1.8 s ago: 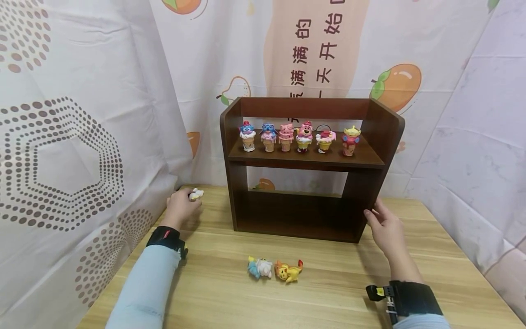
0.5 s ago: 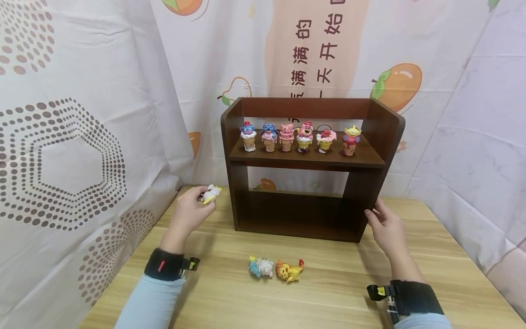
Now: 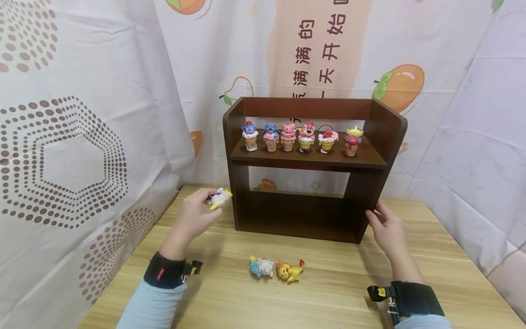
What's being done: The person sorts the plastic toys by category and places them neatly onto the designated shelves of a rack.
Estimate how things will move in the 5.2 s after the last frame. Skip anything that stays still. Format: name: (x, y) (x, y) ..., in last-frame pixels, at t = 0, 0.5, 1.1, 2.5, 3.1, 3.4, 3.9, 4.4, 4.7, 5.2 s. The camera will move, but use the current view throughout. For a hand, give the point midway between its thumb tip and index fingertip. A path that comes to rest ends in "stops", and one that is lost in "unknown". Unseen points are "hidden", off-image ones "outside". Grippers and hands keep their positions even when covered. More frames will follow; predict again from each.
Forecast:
yellow figurine with white long-eared hood: (220, 197) (231, 200) (239, 200) (265, 204) (269, 206) (268, 207) (265, 210) stops
left hand: (222, 202) (234, 204) (242, 205) (270, 205) (273, 207) (270, 209) (266, 212) stops

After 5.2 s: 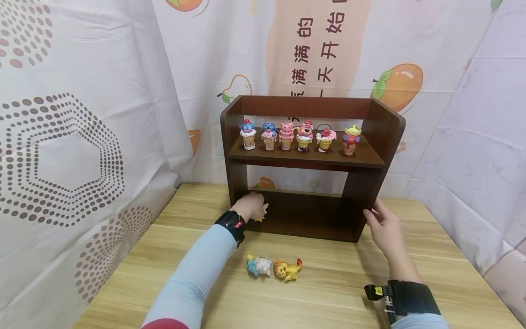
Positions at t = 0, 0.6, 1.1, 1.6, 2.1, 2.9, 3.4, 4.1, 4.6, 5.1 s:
left hand: (265, 214) (264, 215) (263, 216) (263, 215) (264, 214) (263, 216) (263, 218) (268, 207) (269, 203) (258, 210)

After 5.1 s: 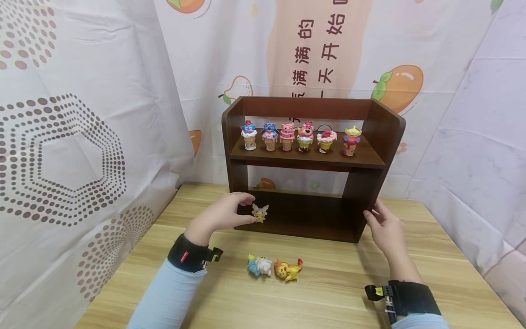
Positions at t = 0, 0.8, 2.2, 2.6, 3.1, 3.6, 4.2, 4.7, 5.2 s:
white hooded figurine with blue tail: (261, 266) (261, 266) (261, 266) (263, 268) (264, 272) (264, 274) (265, 277) (263, 256) (264, 235)
left hand: (259, 210) (244, 223) (269, 268) (268, 271) (269, 277) (267, 277) (271, 282) (267, 264) (270, 240)

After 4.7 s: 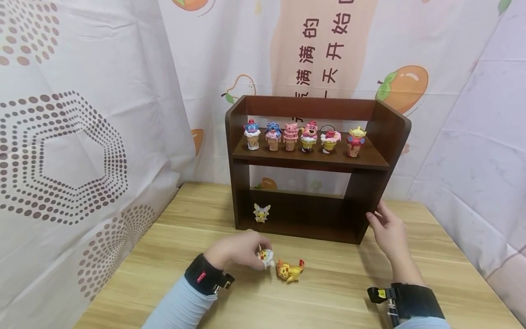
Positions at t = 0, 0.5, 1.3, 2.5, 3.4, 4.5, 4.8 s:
white hooded figurine with blue tail: (265, 257) (266, 236) (263, 214) (265, 214) (279, 209) (288, 209) (288, 210)
left hand: (269, 265) (272, 240) (267, 218) (270, 216) (288, 210) (294, 211) (293, 213)

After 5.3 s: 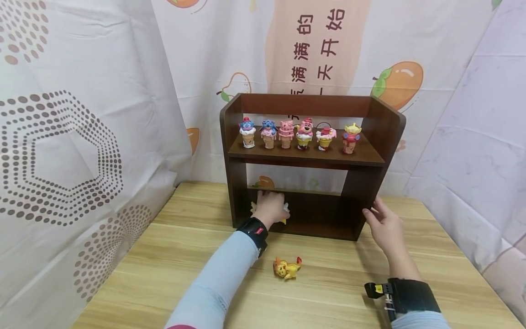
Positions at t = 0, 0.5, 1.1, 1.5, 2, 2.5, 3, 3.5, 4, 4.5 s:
left hand: (290, 213) (290, 215) (287, 215) (289, 214) (290, 210) (293, 202) (291, 204) (282, 208) (275, 221) (271, 226)

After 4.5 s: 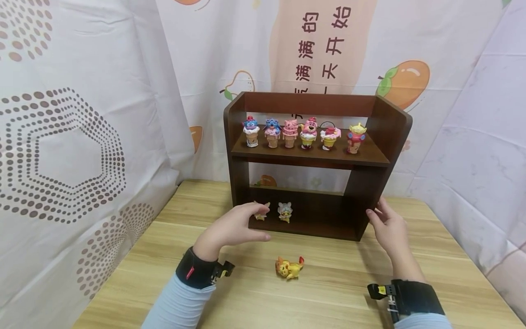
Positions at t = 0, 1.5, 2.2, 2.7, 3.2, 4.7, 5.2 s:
yellow figurine with orange hat and red tail: (288, 268) (288, 268) (290, 268) (290, 268) (290, 265) (268, 214) (276, 213)
left hand: (274, 226) (288, 268) (287, 274) (289, 275) (291, 271) (274, 217) (280, 214)

